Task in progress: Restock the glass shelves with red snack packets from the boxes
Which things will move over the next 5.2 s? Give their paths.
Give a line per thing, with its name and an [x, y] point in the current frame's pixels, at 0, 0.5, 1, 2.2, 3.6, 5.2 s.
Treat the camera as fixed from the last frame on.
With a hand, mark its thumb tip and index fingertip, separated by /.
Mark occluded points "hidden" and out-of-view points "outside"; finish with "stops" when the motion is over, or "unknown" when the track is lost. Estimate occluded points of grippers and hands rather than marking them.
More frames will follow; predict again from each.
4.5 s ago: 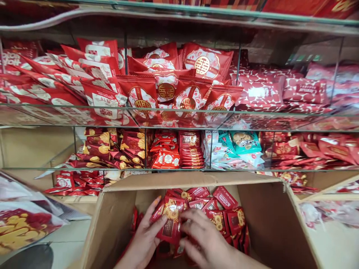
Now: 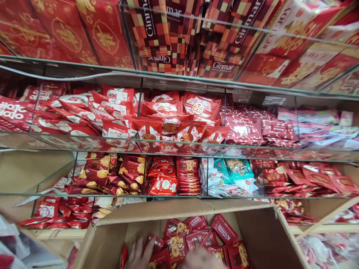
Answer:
bunch of dark red almond snack packets: hidden hidden [155, 244] outside outside hidden
dark red almond snack packet: hidden hidden hidden [180, 257] outside hidden
right hand: [184, 261]/[175, 268] outside/[182, 237] [193, 257]/[191, 259] outside/[177, 264] outside/[190, 248] [186, 158]/[180, 149]

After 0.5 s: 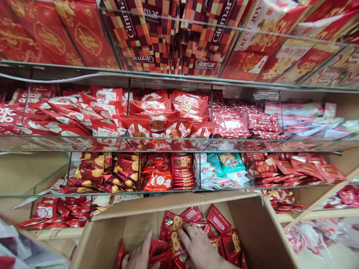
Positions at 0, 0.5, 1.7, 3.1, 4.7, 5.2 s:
bunch of dark red almond snack packets: hidden [150, 238] outside outside hidden hidden
dark red almond snack packet: hidden hidden [174, 248] outside hidden hidden
right hand: [190, 260]/[178, 230] [188, 248]/[186, 250] [178, 265]/[171, 254] [189, 259]/[181, 238] [178, 155]/[173, 147] unknown

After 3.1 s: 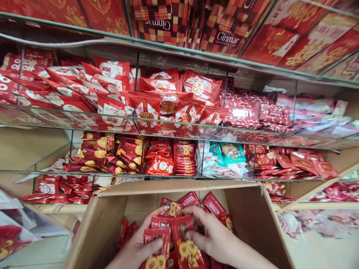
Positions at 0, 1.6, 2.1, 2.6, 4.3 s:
bunch of dark red almond snack packets: [159, 245] hidden hidden [161, 232] [158, 231]
right hand: [189, 234]/[182, 216] [182, 142]/[176, 134] unknown

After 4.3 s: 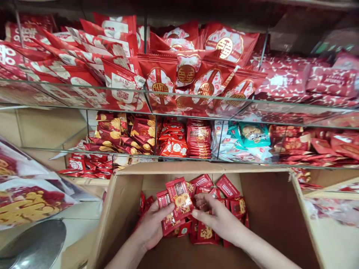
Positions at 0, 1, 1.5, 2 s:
bunch of dark red almond snack packets: [173, 205] [167, 215] [168, 209] [169, 203]
right hand: [198, 215]/[198, 207] [210, 134]/[206, 137] [199, 133]/[194, 132] [197, 139]/[198, 135]

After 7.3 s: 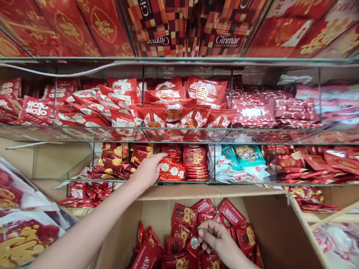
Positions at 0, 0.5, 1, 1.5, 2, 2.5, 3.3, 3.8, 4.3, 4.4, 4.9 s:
small red packet with round white emblem: [194, 244] [194, 244] [194, 244] [185, 234] [172, 220] [173, 173] stops
dark red almond snack packet: hidden hidden hidden hidden hidden hidden hidden [181, 234] [183, 244] [182, 245] [185, 232]
left hand: [161, 163]/[167, 154] [162, 165]/[167, 155] [165, 169]/[161, 171] [172, 188]/[172, 179] [170, 190]/[168, 182] [167, 189]/[167, 180] [163, 194]/[170, 186] [183, 265]/[189, 240] [190, 247]/[197, 246] [187, 244]/[192, 236] [180, 233]/[181, 223]
right hand: [198, 230]/[199, 235] [199, 227]/[201, 232] [212, 226]/[208, 222] [198, 235]/[195, 238] [187, 226]/[181, 226] [176, 166]/[168, 168] unknown

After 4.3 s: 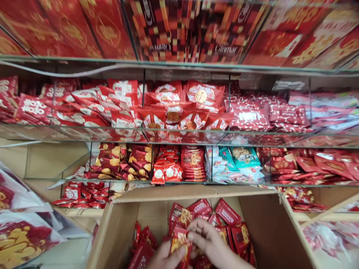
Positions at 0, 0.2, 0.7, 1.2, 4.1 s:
dark red almond snack packet: [179, 244] [179, 245] [182, 231] [181, 237] [189, 245]
left hand: [187, 246]/[194, 245] [184, 244]/[189, 236] [177, 233]/[178, 223] [169, 225]/[176, 220] unknown
right hand: [189, 235]/[190, 236] [190, 232]/[190, 232] [195, 228]/[197, 232] [193, 231]/[194, 237] [192, 256]/[190, 239]

